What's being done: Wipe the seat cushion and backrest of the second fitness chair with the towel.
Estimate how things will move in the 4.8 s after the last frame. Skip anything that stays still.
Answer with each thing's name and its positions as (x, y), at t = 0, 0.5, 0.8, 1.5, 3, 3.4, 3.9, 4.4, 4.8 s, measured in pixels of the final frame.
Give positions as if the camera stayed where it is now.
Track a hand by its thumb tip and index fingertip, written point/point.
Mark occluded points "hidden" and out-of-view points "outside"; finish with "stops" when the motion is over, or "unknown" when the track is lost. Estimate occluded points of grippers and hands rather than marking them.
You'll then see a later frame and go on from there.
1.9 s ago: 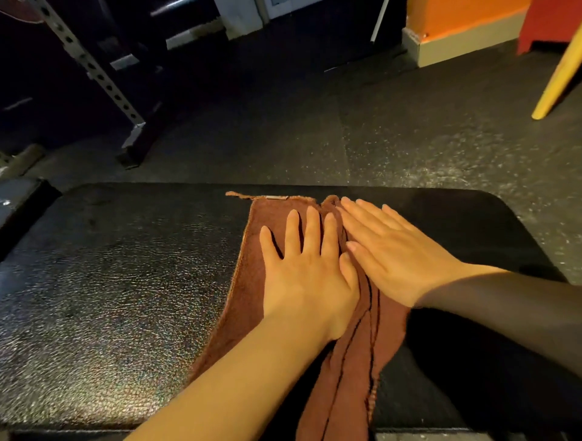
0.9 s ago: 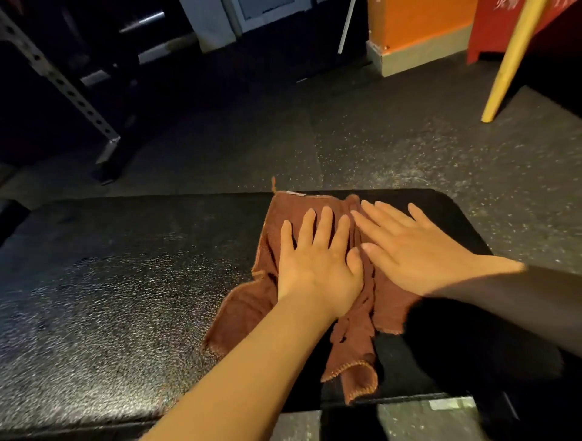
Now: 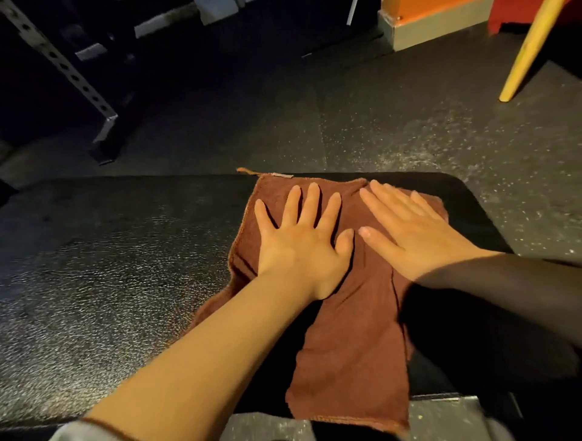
brown towel: (332, 296) (361, 260) (361, 260) (294, 324) (401, 224) (397, 255) (400, 223) (496, 300) (435, 277)
left hand: (348, 225)/(337, 187) (371, 185)/(361, 160) (381, 215)/(373, 182) (303, 314)/(283, 248) (445, 187)/(431, 164) (430, 282)/(413, 223) (455, 195)/(443, 170) (499, 294)/(468, 252) (350, 321)/(330, 282)
right hand: (367, 231)/(358, 184) (394, 189)/(382, 159) (407, 222)/(398, 181) (311, 288)/(292, 237) (500, 275)/(491, 243) (496, 277)/(488, 246) (533, 276)/(533, 241) (568, 300)/(557, 247) (392, 240)/(390, 200)

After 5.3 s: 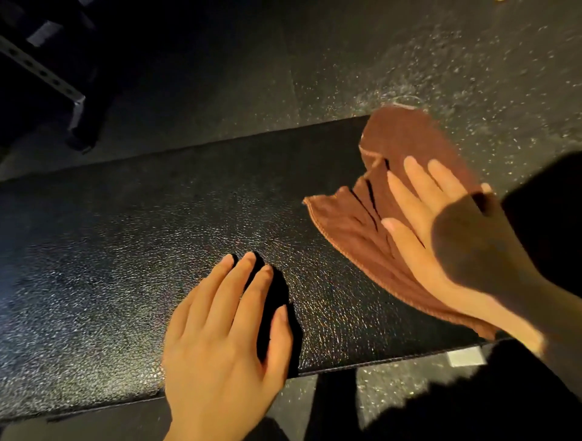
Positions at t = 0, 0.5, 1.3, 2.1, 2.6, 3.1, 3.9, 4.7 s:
brown towel: (409, 218) (384, 181) (308, 294) (206, 281) (87, 319) (139, 217) (37, 275) (226, 232)
left hand: (278, 302)/(266, 268) (279, 299)/(267, 267) (116, 318)/(107, 281) (60, 344)/(81, 308) outside outside outside outside/(20, 262)
right hand: (390, 216)/(388, 181) (368, 169)/(363, 132) (225, 301)/(211, 231) (153, 396)/(146, 324) (14, 390)/(6, 335) (50, 206)/(78, 166) outside (169, 213)/(177, 172)

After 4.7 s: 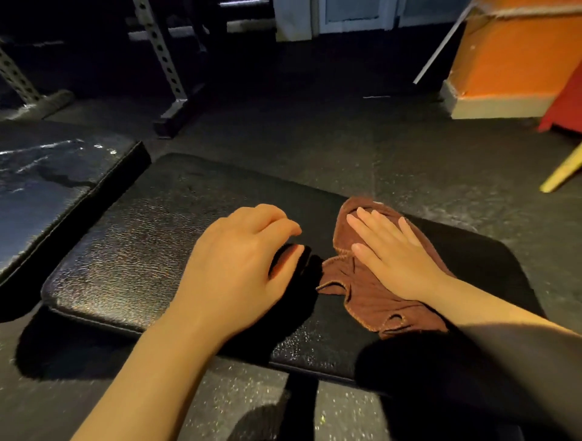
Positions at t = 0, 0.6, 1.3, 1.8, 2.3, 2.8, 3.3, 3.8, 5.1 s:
brown towel: (382, 273) (480, 286) (294, 241) (204, 200) (192, 176) (182, 181) (189, 188) (212, 187) (217, 192)
left hand: (295, 245)/(291, 235) (332, 258)/(319, 253) (191, 217)/(192, 216) (129, 230)/(119, 219) (148, 248)/(134, 212) (148, 237)/(133, 214) (138, 231)/(131, 216) (201, 165)/(207, 158) (212, 176)/(208, 177)
right hand: (354, 242)/(349, 214) (450, 253)/(462, 235) (213, 236)/(202, 200) (141, 192)/(144, 178) (140, 190)/(157, 183) (140, 192)/(151, 181) (140, 191)/(156, 190) (207, 179)/(207, 172) (245, 185)/(250, 164)

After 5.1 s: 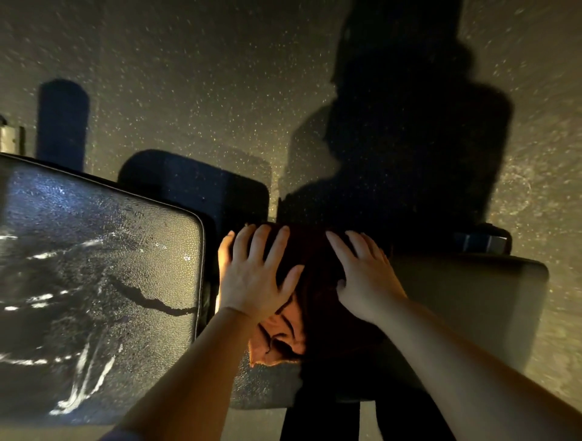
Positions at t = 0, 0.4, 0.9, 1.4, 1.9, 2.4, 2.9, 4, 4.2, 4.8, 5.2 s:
brown towel: (309, 293) (320, 294) (394, 289) (495, 285) (491, 293) (436, 285) (348, 274) (253, 335) (244, 364) outside outside
left hand: (295, 262)/(277, 231) (316, 265)/(313, 225) (396, 274)/(387, 242) (505, 282)/(488, 253) (502, 280)/(489, 250) (422, 275)/(412, 240) (305, 288)/(305, 255) (249, 375)/(250, 362) (236, 401)/(237, 395) outside outside
right hand: (334, 275)/(329, 223) (337, 278)/(336, 223) (419, 303)/(412, 258) (514, 284)/(516, 245) (511, 285)/(513, 245) (446, 280)/(437, 237) (331, 283)/(305, 232) (263, 356)/(253, 315) (244, 387)/(244, 328) outside outside

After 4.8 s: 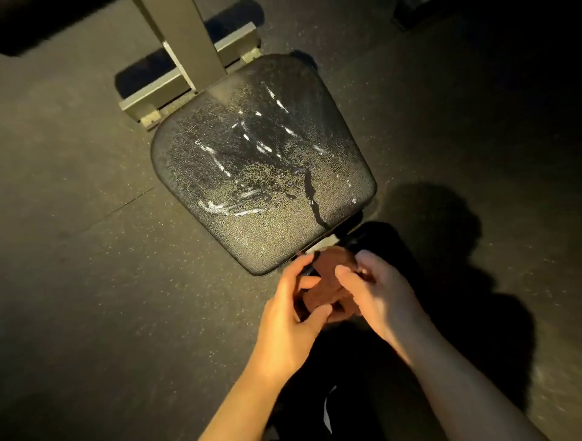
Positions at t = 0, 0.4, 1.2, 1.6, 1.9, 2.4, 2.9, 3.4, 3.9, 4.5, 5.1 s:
brown towel: (332, 284) (342, 262) (296, 214) (301, 217) (305, 210) (300, 212) (316, 218) (308, 215) (303, 224) (310, 220) (294, 234)
left hand: (323, 309)/(316, 256) (281, 319)/(284, 321) (267, 274)/(271, 250) (275, 288)/(280, 247) (276, 263)/(286, 222) (271, 262)/(287, 228) (271, 269)/(287, 229) (273, 268)/(281, 241) (259, 262)/(276, 241) (260, 257)/(278, 239) (256, 258)/(268, 239)
right hand: (334, 265)/(331, 272) (394, 224)/(385, 235) (308, 211)/(322, 195) (295, 229)/(321, 194) (301, 231)/(321, 193) (309, 240)/(318, 193) (327, 257)/(321, 210) (308, 206)/(329, 196) (312, 212)/(334, 199) (309, 210)/(327, 202) (294, 219)/(317, 203)

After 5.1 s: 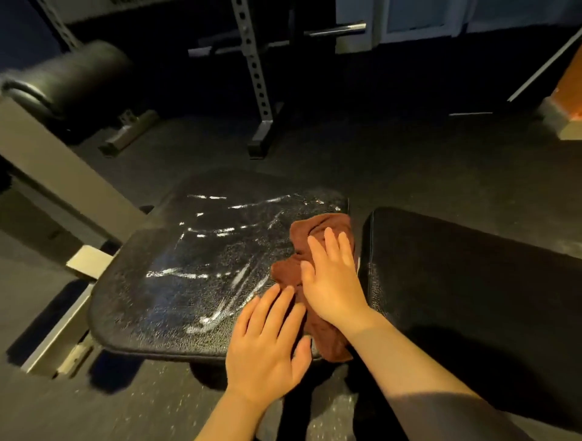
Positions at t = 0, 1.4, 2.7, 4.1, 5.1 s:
brown towel: (318, 277) (314, 275) (314, 282) (313, 293) (304, 333)
left hand: (305, 324)/(298, 300) (307, 322)/(302, 289) (307, 324)/(304, 287) (312, 334)/(299, 290) (287, 381)/(282, 353)
right hand: (305, 257)/(312, 230) (302, 243)/(314, 215) (302, 255)/(318, 225) (293, 272)/(310, 239) (315, 372)/(302, 321)

